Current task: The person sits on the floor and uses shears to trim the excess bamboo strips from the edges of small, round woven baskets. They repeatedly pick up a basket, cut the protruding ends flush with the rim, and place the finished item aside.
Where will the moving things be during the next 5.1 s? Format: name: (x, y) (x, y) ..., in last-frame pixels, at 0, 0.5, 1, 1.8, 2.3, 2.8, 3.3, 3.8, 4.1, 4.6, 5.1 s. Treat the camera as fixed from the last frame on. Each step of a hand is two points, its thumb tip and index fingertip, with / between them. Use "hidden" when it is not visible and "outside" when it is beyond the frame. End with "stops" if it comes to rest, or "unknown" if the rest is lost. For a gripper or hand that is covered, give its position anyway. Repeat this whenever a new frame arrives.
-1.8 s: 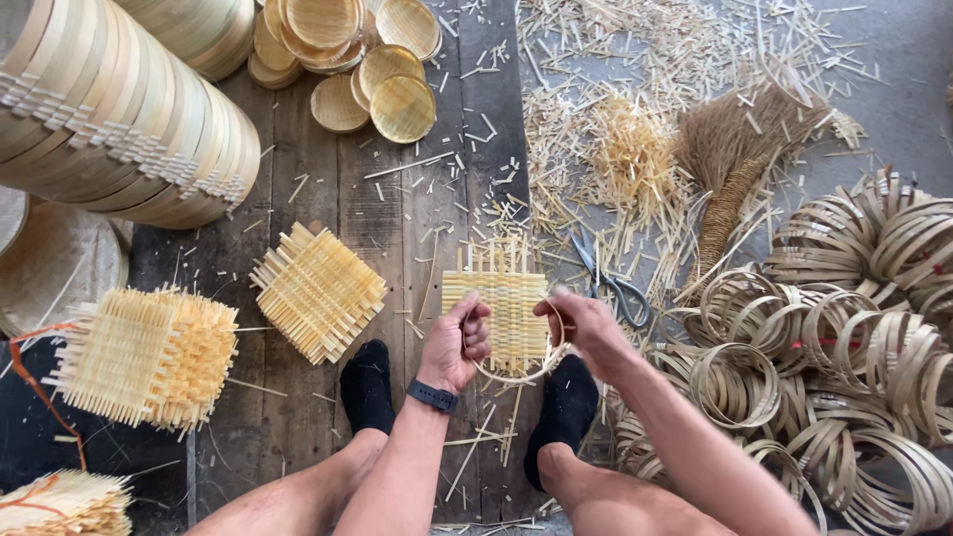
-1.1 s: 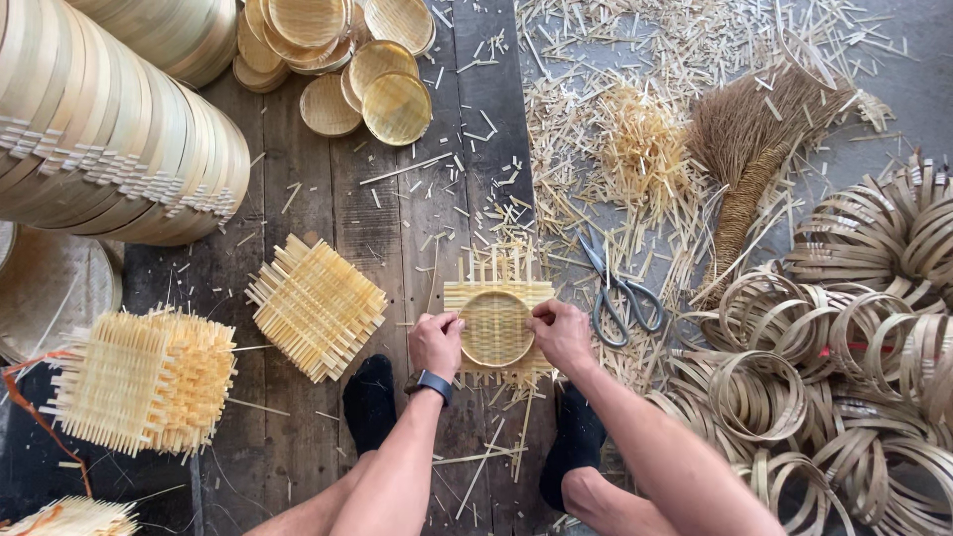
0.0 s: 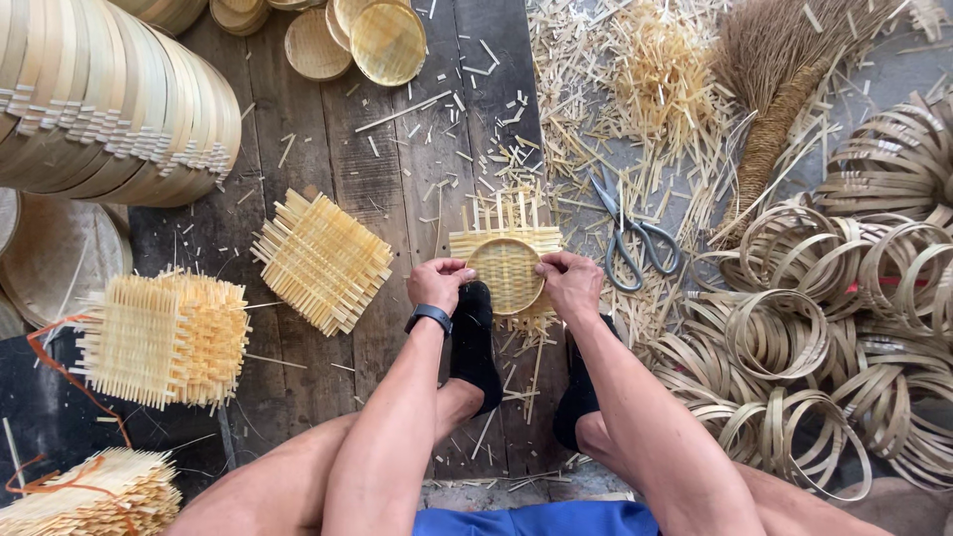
metal shears: (631, 234) (631, 234) (631, 234) (631, 234) (631, 234) (612, 237) (597, 294) (564, 271) (571, 263) stops
wooden disc with block handle: hidden hidden hidden hidden hidden (508, 267) (491, 245) (498, 249) (509, 250) stops
woven bamboo basket mat: (506, 265) (506, 265) (515, 269) (505, 270) (509, 233) (514, 261) (497, 233) (501, 235) (512, 235) stops
thin bamboo ring: (505, 275) (505, 279) (512, 277) (505, 278) (504, 239) (508, 269) (491, 246) (498, 251) (509, 251) stops
left hand: (470, 272)/(461, 265) (469, 274)/(462, 269) (506, 245)/(506, 235) (496, 238)/(497, 236) (493, 268)/(490, 255) (510, 295)/(518, 252) (509, 262)/(479, 233) (519, 263)/(492, 242) (523, 267)/(503, 241) stops
right hand: (540, 264)/(544, 257) (540, 266)/(545, 260) (502, 309)/(500, 324) (525, 249)/(531, 260) (662, 210)/(680, 214) (617, 278)/(637, 254) (590, 310)/(616, 310) (579, 289)/(601, 285) (588, 274)/(608, 265) (589, 267)/(609, 259) (589, 279)/(610, 269)

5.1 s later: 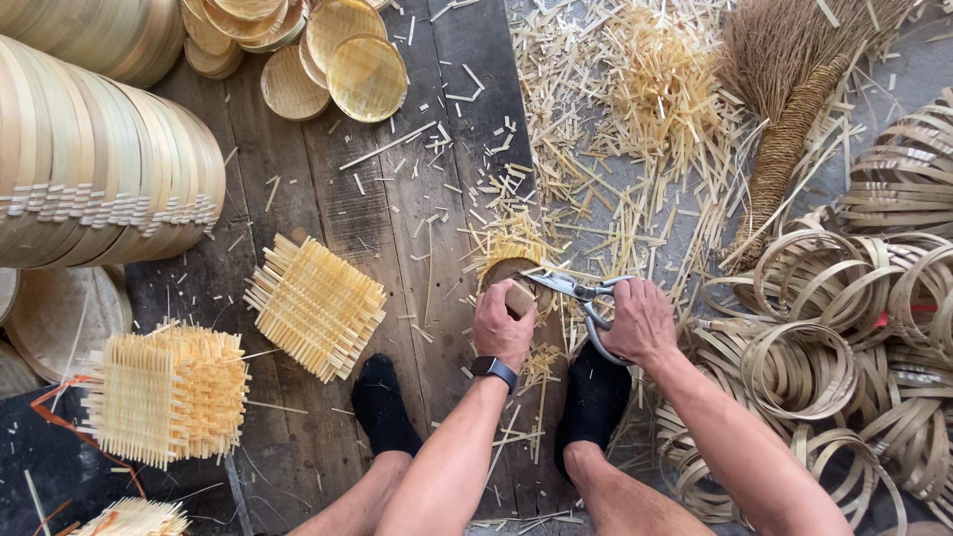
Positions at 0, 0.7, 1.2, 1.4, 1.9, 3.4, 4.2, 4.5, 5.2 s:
metal shears: (582, 295) (592, 285) (590, 286) (581, 284) (573, 285) (573, 288) (626, 260) stops
wooden disc with block handle: (515, 292) (515, 290) (515, 296) (520, 301) (517, 303) (512, 305) (510, 311) (525, 314) (523, 315)
woven bamboo basket mat: (515, 278) (515, 280) (515, 291) (520, 295) (517, 299) (512, 304) (510, 311) (523, 313) (523, 316)
thin bamboo ring: (515, 292) (515, 292) (515, 298) (520, 301) (517, 303) (512, 305) (510, 311) (523, 313) (523, 316)
left hand: (531, 306)/(509, 283) (523, 311)/(514, 281) (524, 310)/(504, 279) (523, 317)/(516, 284) (508, 320)/(523, 287) (515, 324)/(517, 286) (503, 306)/(485, 277) (498, 301)/(493, 289) (495, 300)/(488, 295)
right hand: (599, 311)/(623, 299) (621, 289)/(636, 287) (621, 291)/(636, 284) (608, 293)/(631, 282) (612, 291)/(628, 285) (611, 293)/(624, 288) (628, 290)/(662, 278) (560, 300)/(566, 286) (553, 301)/(555, 304)

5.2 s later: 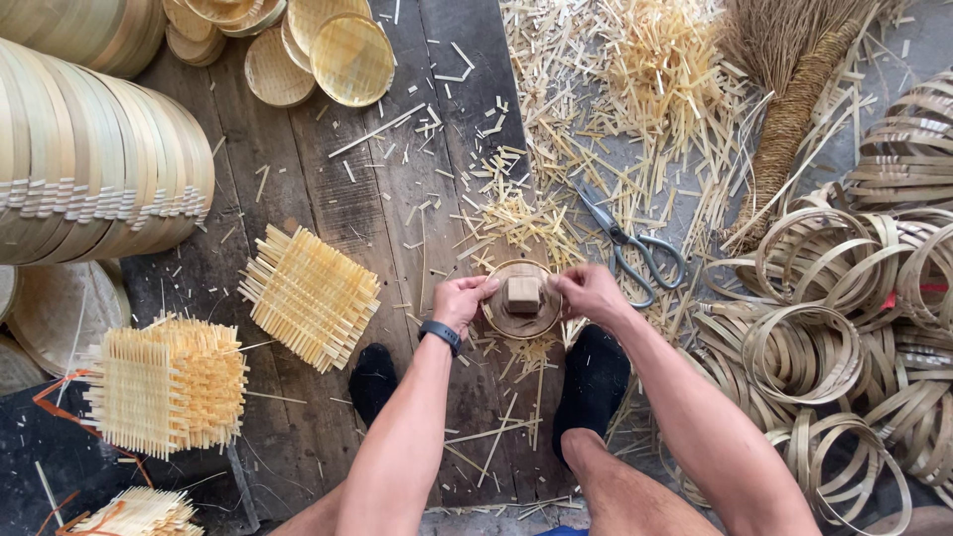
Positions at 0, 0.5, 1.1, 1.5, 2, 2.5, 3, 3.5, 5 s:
wooden disc with block handle: (521, 298) (517, 301) (520, 346) (516, 341) (522, 318) (544, 311) (492, 307) (492, 299) hidden
woven bamboo basket mat: (521, 299) (515, 304) (519, 328) (515, 319) (503, 308) (308, 84) (365, 68) stops
thin bamboo ring: (521, 299) (515, 304) (519, 328) (515, 319) (503, 308) (308, 84) (365, 68) stops
woven bamboo basket mat: (310, 296) (310, 296) (310, 296) (310, 296) (310, 296) (310, 296) (310, 296) (312, 290) (503, 294)
left hand: (493, 283)/(487, 278) (495, 318)/(503, 314) (515, 333)/(515, 313) (502, 315)/(500, 305) (484, 297)/(497, 301) (353, 207)/(386, 214) (461, 303)/(450, 290) (304, 325)/(295, 331) (444, 297)/(425, 284)
right hand: (551, 283)/(554, 286) (547, 304)/(552, 313) (532, 326)/(522, 314) (524, 326)/(532, 295) (527, 322)/(539, 323) (560, 307)/(557, 313) (515, 306)/(509, 307) (525, 307)/(523, 316) (673, 295)/(688, 280)

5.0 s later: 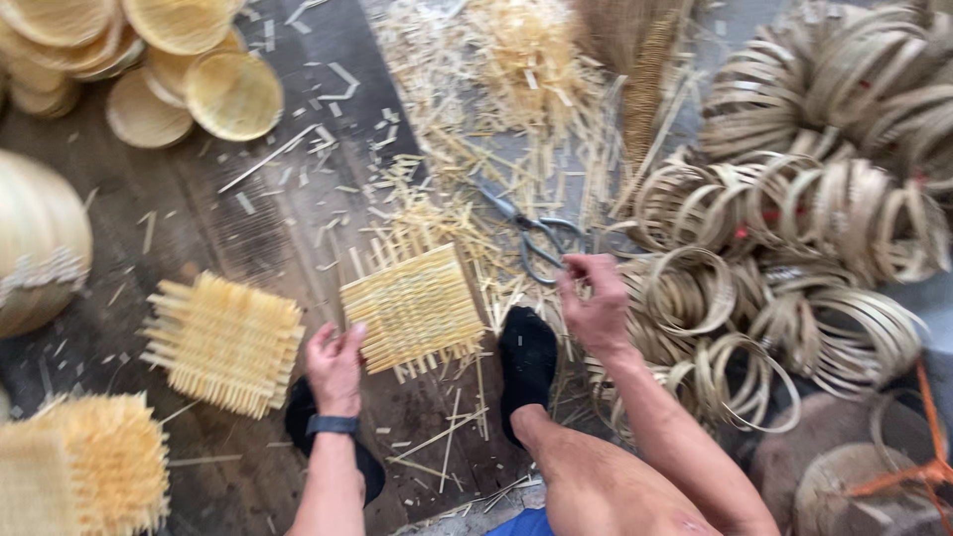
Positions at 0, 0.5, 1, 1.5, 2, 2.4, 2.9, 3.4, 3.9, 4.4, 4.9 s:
thin bamboo ring: hidden hidden (526, 337) (504, 416) (512, 414) (427, 349) (419, 339) (411, 325) (422, 309) (426, 304) (428, 302)
left hand: (359, 330)/(337, 323) (335, 325)/(317, 318) (481, 300)/(493, 292) (438, 293)/(458, 352) (412, 311)/(442, 365) (344, 309)/(371, 327) (364, 295)/(369, 321) (349, 293)/(362, 318) (381, 309)/(381, 306) (389, 312)/(384, 309) (391, 308)/(387, 311)
right hand: (561, 276)/(569, 261) (737, 296)/(747, 298) (565, 298)/(572, 296) (475, 365)/(464, 354) (463, 367)/(454, 350) (459, 272)/(451, 294) (426, 268)/(464, 303) (445, 275)/(443, 296) (453, 287)/(458, 274) stops

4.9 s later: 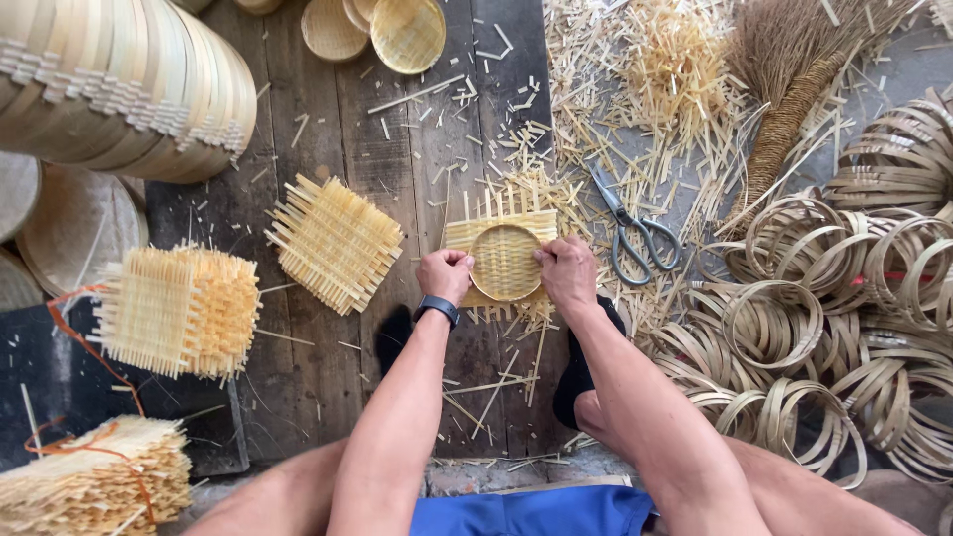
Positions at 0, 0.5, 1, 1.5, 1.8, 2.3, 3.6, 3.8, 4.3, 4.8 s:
metal shears: (633, 229) (633, 229) (633, 229) (633, 229) (633, 229) (633, 229) (606, 263) (609, 289) (571, 271) (571, 256)
woven bamboo basket mat: (502, 258) (502, 258) (502, 258) (520, 257) (517, 254) (506, 251) (521, 223) stops
thin bamboo ring: (506, 262) (509, 267) (505, 269) (519, 271) (514, 268) (505, 265) (506, 241) (504, 242) (507, 247) (510, 248)
left hand: (469, 257)/(464, 259) (474, 262)/(467, 258) (470, 251)/(464, 258) (517, 233)/(516, 224) (513, 223)/(508, 225) (503, 225)/(497, 230) (518, 264)/(507, 228) (523, 260)/(500, 228) (529, 266)/(504, 236) (525, 270)/(512, 235)
right hand: (537, 250)/(543, 249) (541, 256)/(549, 248) (537, 255)/(546, 251) (507, 297)/(503, 314) (506, 293)/(502, 315) (528, 239)/(533, 248) (608, 288)/(625, 289) (598, 304)/(625, 305) (587, 290)/(609, 283) (592, 264)/(612, 260)

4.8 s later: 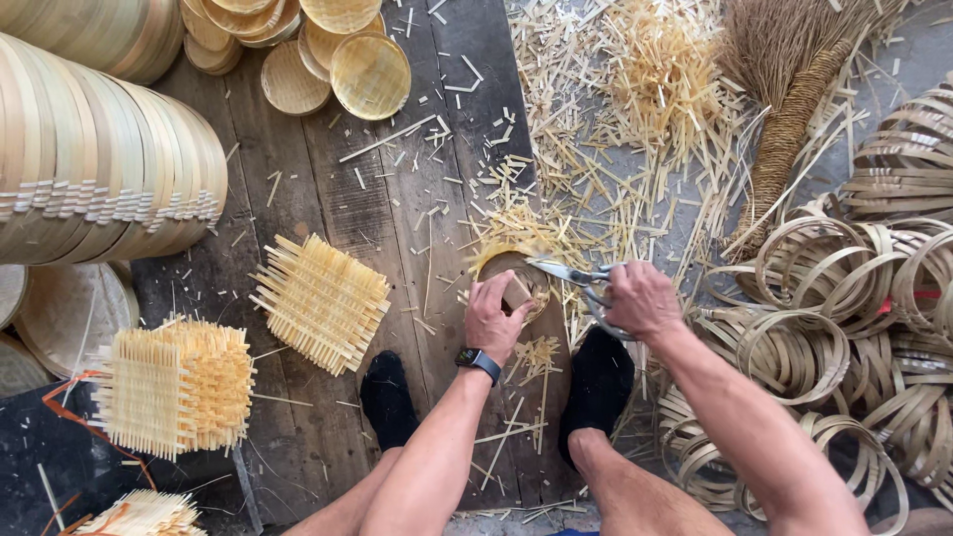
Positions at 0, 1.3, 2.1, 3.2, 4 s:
metal shears: (582, 280) (589, 280) (567, 279) (571, 282) (634, 247)
woven bamboo basket mat: (512, 275) (518, 287) (514, 294) (512, 298) (511, 301)
left hand: (530, 307)/(511, 273) (516, 315)/(526, 282) (513, 314)/(516, 280) (517, 322)/(525, 288) (506, 300)/(485, 274)
right hand: (604, 289)/(627, 283) (630, 282)/(640, 276) (596, 292)/(619, 276) (614, 288)/(622, 281) (635, 280)/(663, 274)

